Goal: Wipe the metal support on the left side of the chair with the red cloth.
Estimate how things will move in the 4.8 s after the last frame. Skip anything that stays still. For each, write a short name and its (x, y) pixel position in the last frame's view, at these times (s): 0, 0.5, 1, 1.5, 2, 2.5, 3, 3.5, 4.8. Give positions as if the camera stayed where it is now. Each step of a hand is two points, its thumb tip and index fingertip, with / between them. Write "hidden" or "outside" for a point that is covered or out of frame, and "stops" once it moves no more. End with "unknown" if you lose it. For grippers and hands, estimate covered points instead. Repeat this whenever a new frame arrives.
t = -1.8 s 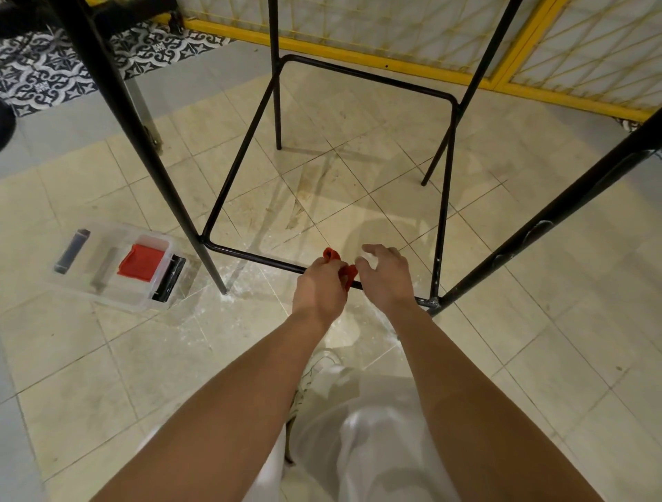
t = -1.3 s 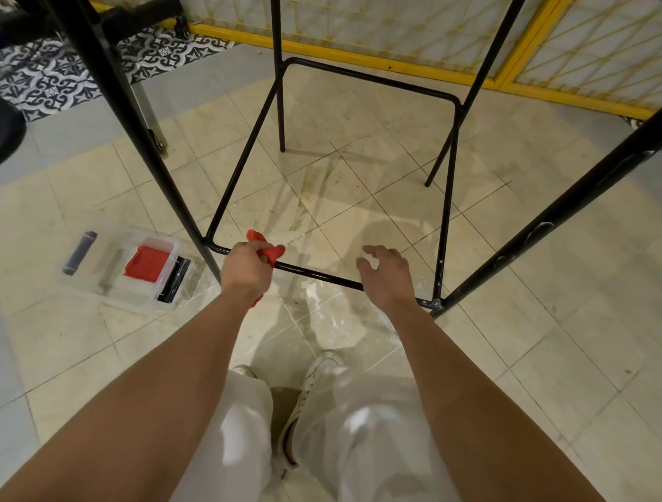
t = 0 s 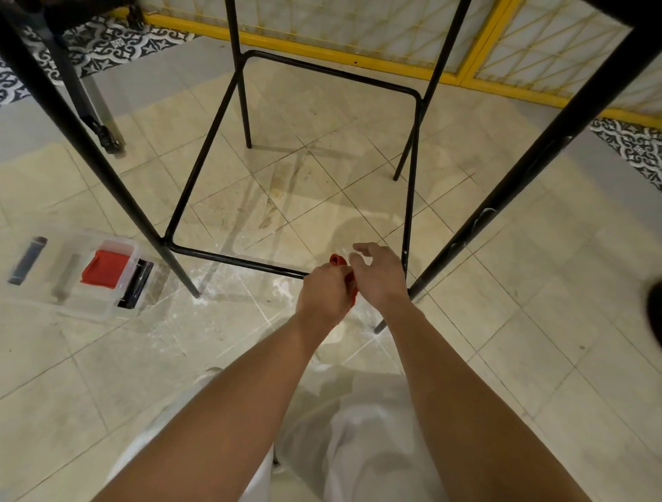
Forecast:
red cloth: (345, 275) (342, 278) (347, 290) (338, 297) (358, 298) (357, 302) (334, 302) (353, 296) (365, 304)
left hand: (349, 274)/(346, 278) (346, 270)/(344, 267) (333, 288)/(345, 253) (328, 263)/(331, 236) (312, 248)/(309, 226) (333, 258)/(331, 233) (322, 257)/(321, 233) (334, 260)/(333, 238) (354, 270)/(359, 255)
right hand: (354, 251)/(353, 242) (357, 252)/(355, 243) (351, 282)/(350, 270) (338, 288)/(331, 258) (350, 307)/(347, 281) (361, 300)/(359, 266) (337, 296)/(336, 270) (356, 307)/(362, 279) (369, 295)/(361, 273)

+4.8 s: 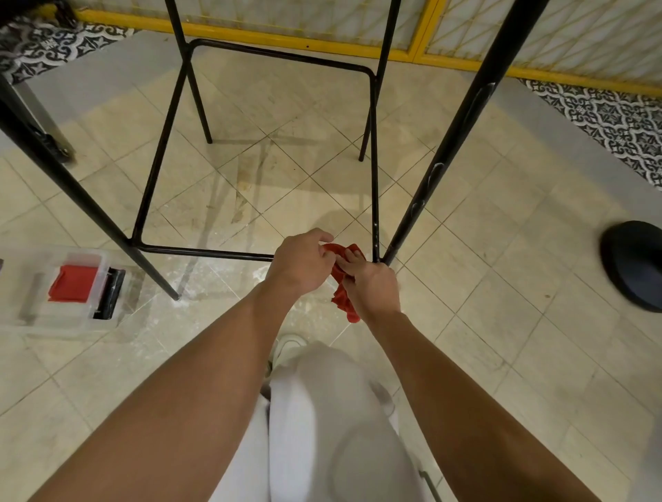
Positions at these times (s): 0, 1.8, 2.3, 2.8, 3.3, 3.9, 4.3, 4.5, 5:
red cloth: (342, 277) (375, 243) (377, 244) (372, 264) (375, 270) (371, 272) (375, 261) (384, 244) (379, 245)
left hand: (327, 246)/(331, 231) (378, 231)/(369, 232) (388, 222)/(386, 227) (378, 258)/(369, 236) (387, 258)/(373, 242) (386, 257)/(373, 234) (386, 237)/(371, 239) (392, 218)/(391, 228) (395, 226)/(394, 226)
right hand: (345, 268)/(335, 249) (398, 263)/(403, 248) (394, 264)/(399, 246) (403, 268)/(408, 250) (402, 267)/(405, 250) (404, 268)/(407, 251) (405, 268)/(407, 250) (407, 268)/(409, 249) (399, 264)/(407, 243)

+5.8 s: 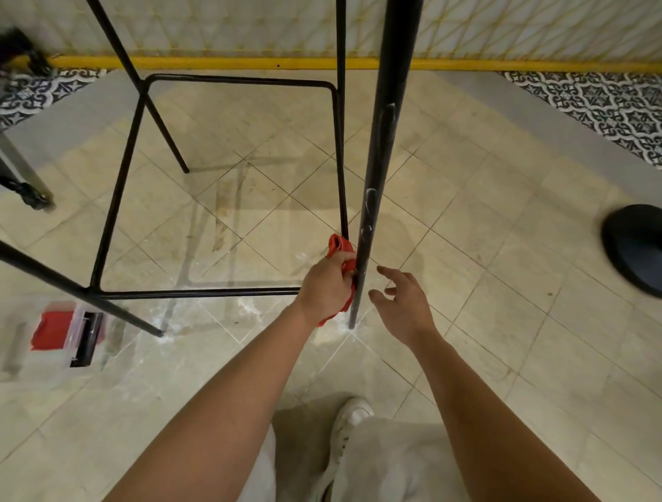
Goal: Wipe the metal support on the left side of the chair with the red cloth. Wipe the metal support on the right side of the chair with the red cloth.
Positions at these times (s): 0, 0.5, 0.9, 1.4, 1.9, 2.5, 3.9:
red cloth: (342, 264) (345, 245) (344, 260) (342, 284) (356, 293) hidden hidden
left hand: (351, 266)/(356, 258) (360, 245)/(350, 236) (345, 253)/(344, 245) (349, 288)/(338, 262) (362, 299)/(369, 269) unknown
right hand: (372, 286)/(378, 261) (371, 291)/(377, 265) (373, 289)/(377, 266) (369, 299)/(372, 277) (378, 279)/(372, 272) unknown

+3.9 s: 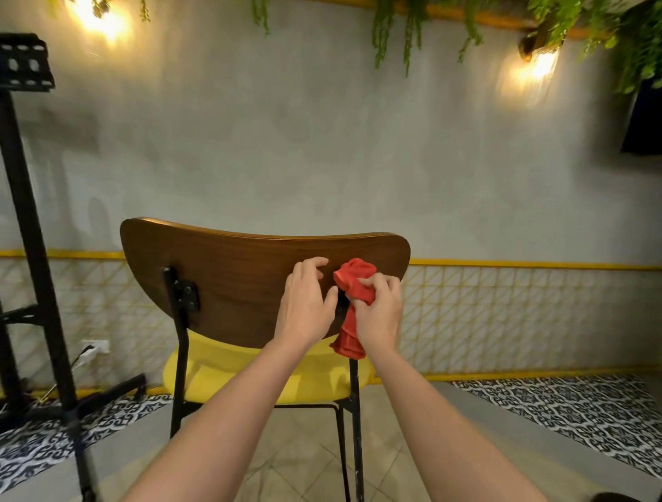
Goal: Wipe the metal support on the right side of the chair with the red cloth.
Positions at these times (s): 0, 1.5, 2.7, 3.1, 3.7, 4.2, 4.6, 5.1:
red cloth: (354, 295) (354, 319) (354, 324) (353, 322) (361, 339) (356, 365) (352, 365) (356, 373)
left hand: (335, 281)/(324, 256) (334, 296)/(332, 278) (336, 312)/(332, 286) (337, 319)/(331, 288) (334, 338)/(329, 315) (334, 349)/(333, 334) (331, 354)/(331, 342) (336, 360)/(335, 348)
right hand: (355, 292)/(358, 283) (365, 334)/(354, 314) (361, 339)/(352, 320) (362, 341)/(353, 316) (365, 333)/(370, 313) (352, 355)/(357, 344) (347, 352)/(353, 349) (348, 357)/(352, 363)

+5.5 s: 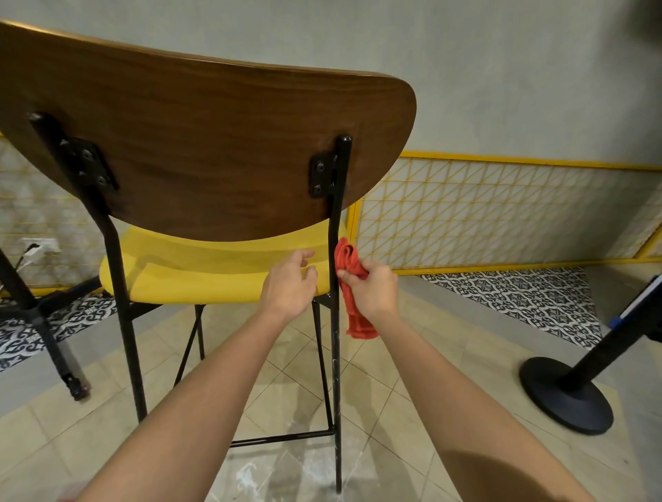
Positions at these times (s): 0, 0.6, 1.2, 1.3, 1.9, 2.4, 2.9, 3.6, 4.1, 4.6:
red cloth: (352, 282) (352, 297) (345, 304) (345, 292) (332, 318) (330, 311) (349, 324) (345, 358) (338, 361) (338, 368)
left hand: (312, 262)/(310, 247) (318, 267)/(321, 252) (317, 273)/(319, 256) (317, 271)/(319, 257) (312, 291)/(318, 284) (308, 301)/(312, 295) (311, 313)/(315, 304) (315, 329)/(314, 314) (309, 336)/(310, 324) (315, 341)/(316, 332)
right hand: (339, 268)/(344, 266) (338, 290)/(342, 275) (348, 315)/(347, 295) (351, 306)/(349, 281) (344, 325)/(328, 305) (339, 323)/(326, 302) (343, 308)/(354, 291) (338, 342)/(340, 330) (334, 346)/(342, 332) (333, 346)/(344, 337)

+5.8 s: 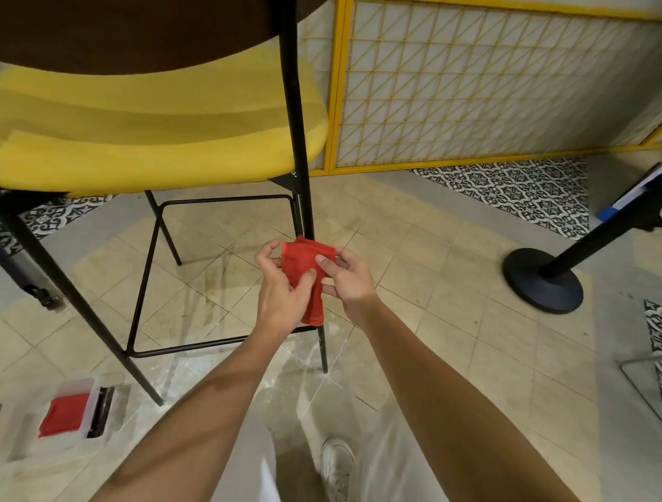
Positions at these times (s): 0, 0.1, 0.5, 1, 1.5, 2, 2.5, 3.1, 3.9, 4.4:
red cloth: (306, 269) (303, 264) (304, 251) (317, 288) (313, 280) (303, 287) (329, 295) (327, 302) (321, 319) (321, 339)
left hand: (311, 265)/(281, 240) (315, 266)/(287, 238) (309, 247)/(292, 232) (317, 267)/(303, 258) (321, 270)/(303, 259) (305, 296)/(300, 283) (336, 299)/(326, 298) (317, 317)/(327, 297) (308, 296)/(305, 290) (314, 323)/(313, 318)
right hand: (318, 258)/(316, 251) (315, 249)/(309, 246) (348, 236)/(342, 238) (338, 263)/(331, 265) (336, 266)/(325, 268) (342, 281)/(331, 283) (357, 288)/(339, 291) (347, 289)/(332, 294) stops

